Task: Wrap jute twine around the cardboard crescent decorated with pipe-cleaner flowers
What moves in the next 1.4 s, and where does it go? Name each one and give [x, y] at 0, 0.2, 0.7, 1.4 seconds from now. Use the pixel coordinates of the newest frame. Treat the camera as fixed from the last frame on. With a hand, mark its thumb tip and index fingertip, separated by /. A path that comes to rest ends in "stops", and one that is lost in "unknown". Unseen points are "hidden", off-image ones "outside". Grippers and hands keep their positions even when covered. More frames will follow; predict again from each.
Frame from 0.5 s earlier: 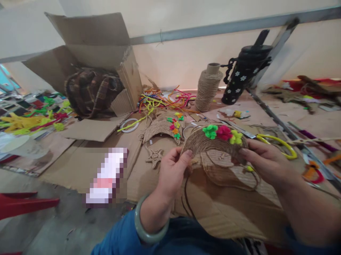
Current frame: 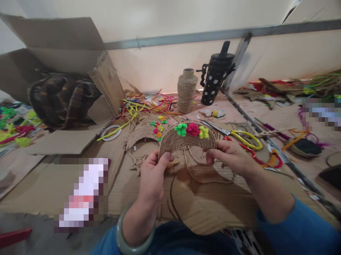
jute-wrapped crescent with green, red and yellow flowers: [188, 137] [187, 137] [185, 144] [209, 112]
left hand: [168, 151]/[169, 156] [167, 151]/[168, 156] [168, 151]/[163, 146] [174, 213]/[174, 218]
right hand: [206, 151]/[206, 157] [207, 148]/[207, 158] [207, 153]/[209, 156] [220, 130]/[221, 130]

